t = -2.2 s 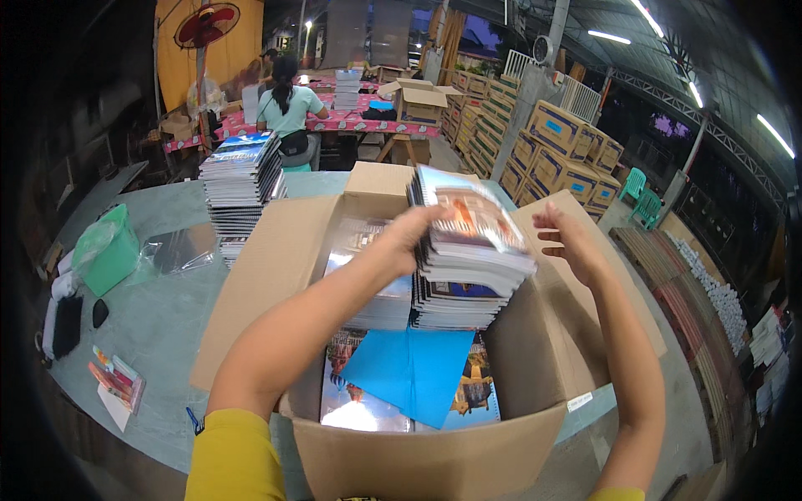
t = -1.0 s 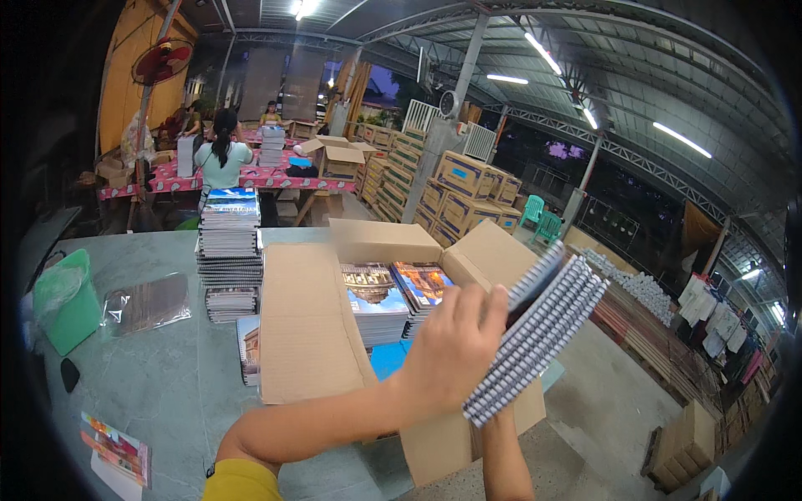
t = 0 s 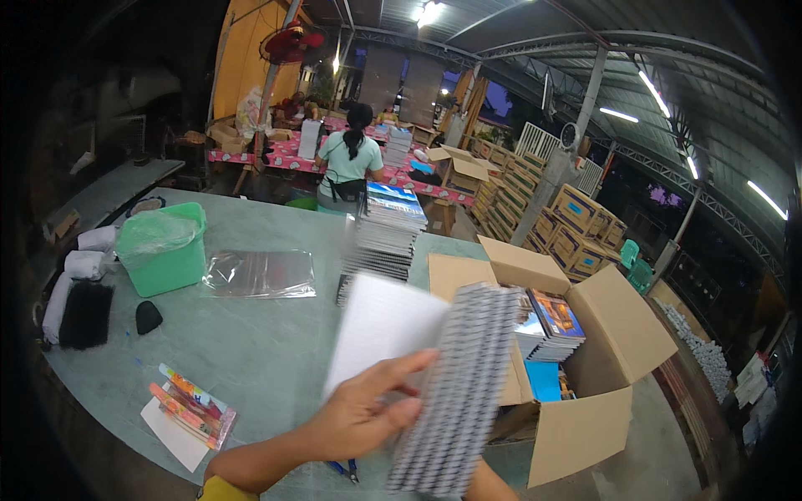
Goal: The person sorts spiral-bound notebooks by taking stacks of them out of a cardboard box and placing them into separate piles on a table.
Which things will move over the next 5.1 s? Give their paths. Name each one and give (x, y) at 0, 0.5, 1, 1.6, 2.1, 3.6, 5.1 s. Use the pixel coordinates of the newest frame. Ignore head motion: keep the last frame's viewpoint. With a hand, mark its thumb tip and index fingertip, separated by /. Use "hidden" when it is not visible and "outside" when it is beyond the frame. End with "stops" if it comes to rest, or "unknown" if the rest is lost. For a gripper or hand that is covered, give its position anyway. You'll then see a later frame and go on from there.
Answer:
stack of Arc de Triomphe notebooks: (439, 376) (336, 427) (376, 424) (361, 410) (378, 398) (406, 330) hidden
left hand: (412, 405)/(426, 355) (330, 435)/(312, 376) (311, 404)/(297, 381) (319, 380)/(321, 368) (356, 384)/(346, 378) (378, 311)/(368, 313) (539, 338)/(558, 326)
right hand: (462, 407)/(421, 387) (349, 423)/(319, 426) (390, 438)/(364, 440) (391, 413)/(367, 414) (399, 404)/(394, 401) (455, 410)/(460, 405) (593, 346)/(591, 336)

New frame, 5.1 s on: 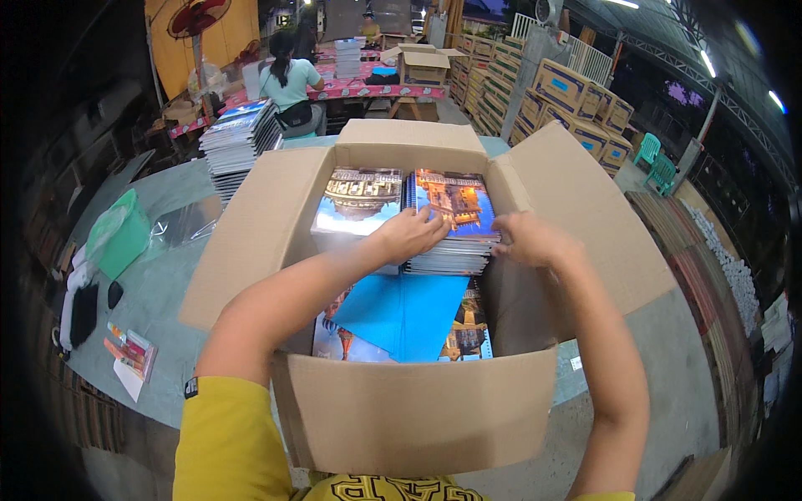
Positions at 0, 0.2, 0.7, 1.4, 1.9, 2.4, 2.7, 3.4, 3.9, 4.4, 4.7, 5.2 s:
cardboard box: (414, 313) (414, 313) (414, 313) (414, 313) (414, 313) (399, 276) (410, 261) (409, 283) (409, 283) (409, 283) (409, 283) (395, 292)
thin stack of blue castle notebooks: (452, 207) (452, 207) (457, 209) (511, 139) (214, 205) (175, 218) (259, 211) (189, 232) stops
thick stack of blue castle notebooks: hidden hidden hidden (441, 227) (441, 227) (441, 227) (441, 227) (441, 227) (441, 227) (441, 227) (462, 210) (452, 213)
left hand: (416, 239)/(447, 219) (415, 239)/(448, 219) (417, 225)/(450, 196) (459, 172)/(483, 124) (144, 188)/(184, 185) (144, 236)/(162, 224) (223, 222)/(239, 219) (171, 191)/(171, 177) (432, 263)/(452, 240) (440, 264)/(476, 243) (444, 227)/(469, 189) (246, 186)/(237, 169)
right hand: (497, 253)/(500, 235) (512, 243)/(511, 225) (468, 232)/(469, 243) (526, 142)/(516, 143) (234, 182)/(249, 180) (219, 308)/(191, 251) (229, 268)/(243, 241) (357, 411)/(384, 343) (388, 400)/(430, 377) (461, 276)/(473, 278) (431, 246)/(454, 247) (451, 201)/(450, 208)

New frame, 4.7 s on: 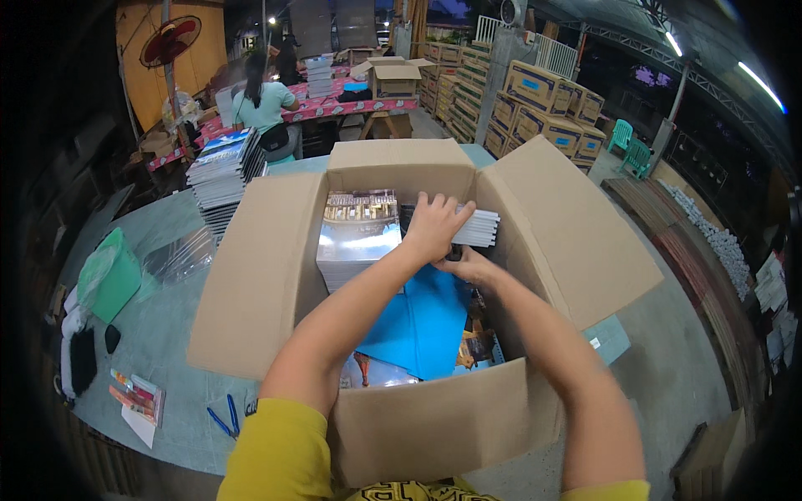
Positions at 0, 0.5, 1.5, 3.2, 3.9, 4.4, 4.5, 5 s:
cardboard box: (420, 307) (403, 311) (465, 294) (465, 294) (465, 294) (454, 314) (438, 300) (433, 293)
thick stack of blue castle notebooks: (461, 225) (449, 229) (213, 281) (249, 248) stops
left hand: (445, 243)/(465, 205) (245, 220)/(234, 203) (153, 228)/(205, 230) (213, 242)/(235, 242) (268, 316)/(262, 282) (318, 349)/(325, 309) (277, 337)/(266, 303) (342, 370)/(358, 387)
right hand: (436, 263)/(455, 261) (448, 217)/(446, 223) (312, 303)/(326, 259) (313, 229)/(302, 237) (224, 486)/(210, 451) (561, 322)/(576, 317) (560, 312)/(567, 309) (576, 271)/(573, 271)

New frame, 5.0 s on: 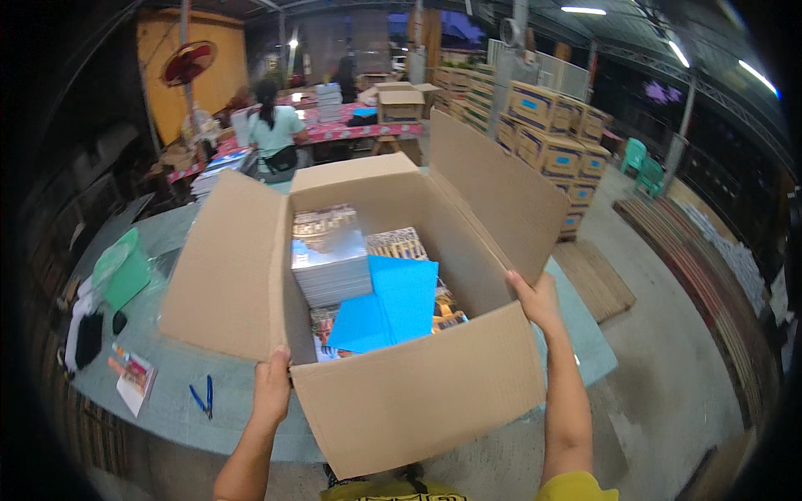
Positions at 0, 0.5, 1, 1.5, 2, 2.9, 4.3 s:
cardboard box: (388, 301) (413, 315) (474, 296) (488, 287) (487, 300) (481, 293) (444, 289)
stack of Arc de Triomphe notebooks: (241, 304) (241, 304) (241, 304) (241, 304) (257, 312) (283, 300) (254, 223)
short pile of Arc de Triomphe notebooks: (246, 320) (246, 320) (246, 320) (246, 320) (262, 326) (288, 312) (254, 233)
thin stack of blue castle notebooks: (193, 272) (193, 272) (193, 272) (193, 272) (244, 293) (271, 280) (255, 211)
thick stack of blue castle notebooks: (227, 248) (227, 248) (227, 248) (227, 248) (247, 256) (276, 246) (284, 202)
left hand: (276, 348)/(293, 368) (288, 322)/(295, 337) (387, 341)/(393, 350) (274, 365)/(258, 349) (257, 335)/(248, 316) (276, 322)/(262, 300) (221, 221)/(222, 200)
right hand: (512, 276)/(516, 278) (553, 347)/(562, 336) (597, 296)/(608, 291) (608, 305)/(607, 303) (563, 360)/(564, 344) (536, 367)/(551, 357) (486, 386)/(499, 366)

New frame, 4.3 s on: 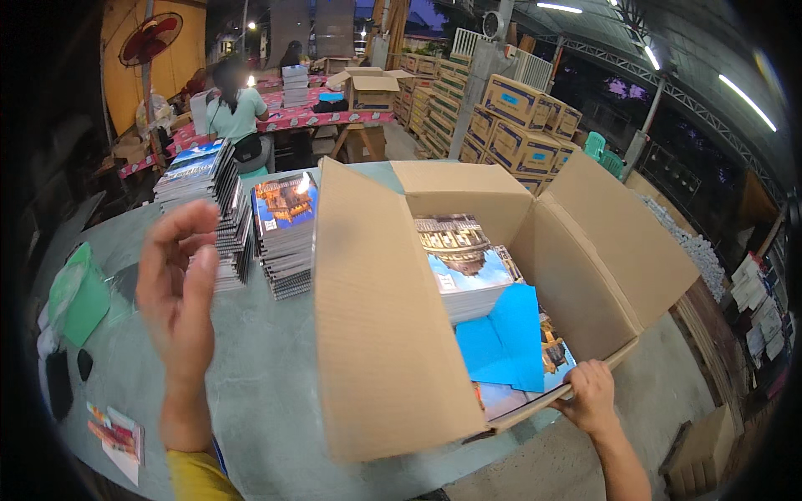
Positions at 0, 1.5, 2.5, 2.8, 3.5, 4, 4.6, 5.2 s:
stack of Bode Museum notebooks: (460, 257) (454, 250) (445, 237) (459, 172) (98, 359) (112, 380) (107, 384) (107, 384)
left hand: (226, 270)/(223, 232) (512, 436)/(512, 401) (459, 219)/(459, 229) (421, 176)/(429, 174) (89, 362)/(91, 362) (100, 382)/(98, 386) (507, 443)/(504, 397) (508, 436)/(480, 409)
right hand: (551, 402)/(569, 384) (463, 311)/(439, 298) (488, 285)/(479, 271) (548, 328)/(541, 309) (498, 426)/(483, 390) (518, 426)/(513, 386) (503, 269)/(509, 283) (444, 285)/(445, 289)

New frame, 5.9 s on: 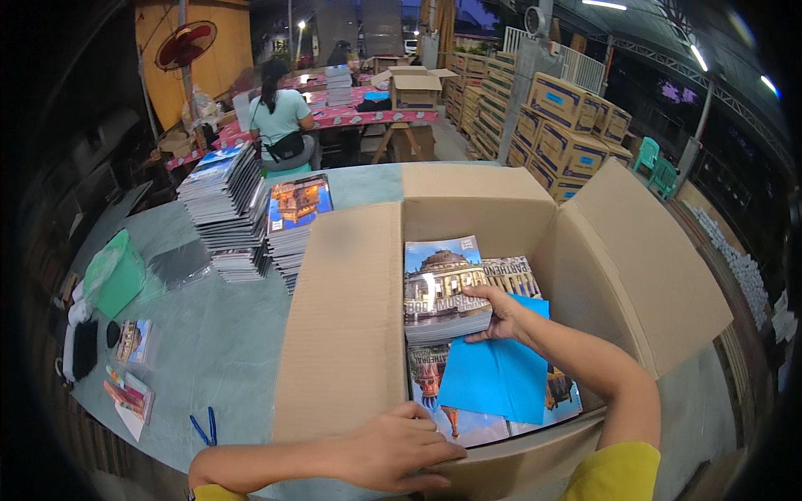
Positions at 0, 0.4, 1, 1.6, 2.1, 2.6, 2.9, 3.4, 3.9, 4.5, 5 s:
blue paper sheet: (499, 369) (499, 369) (499, 369) (499, 369) (499, 369) (499, 369) (499, 369) (499, 369) (492, 355) (467, 291) (475, 320)
stack of Bode Museum notebooks: (445, 288) (477, 272) (183, 437) (185, 419) (116, 320) (132, 331) (124, 335) stops
left hand: (447, 482)/(463, 452) (366, 367)/(375, 333) (164, 369)/(205, 393) (203, 428)/(215, 396) (113, 326)/(122, 327) (121, 336)/(124, 337) (110, 306)/(97, 300) outside/(462, 473) (470, 484)/(469, 451) (456, 467)/(477, 459) (459, 466)/(482, 458)
right hand: (464, 289)/(460, 297) (554, 271)/(529, 260) (246, 429)/(262, 418) (182, 385)/(191, 361) (171, 268)/(169, 240) (568, 444)/(578, 433) (548, 444)/(566, 437) (553, 485)/(561, 466) (470, 377)/(443, 365) (462, 236)/(456, 229) (470, 371)/(451, 328)

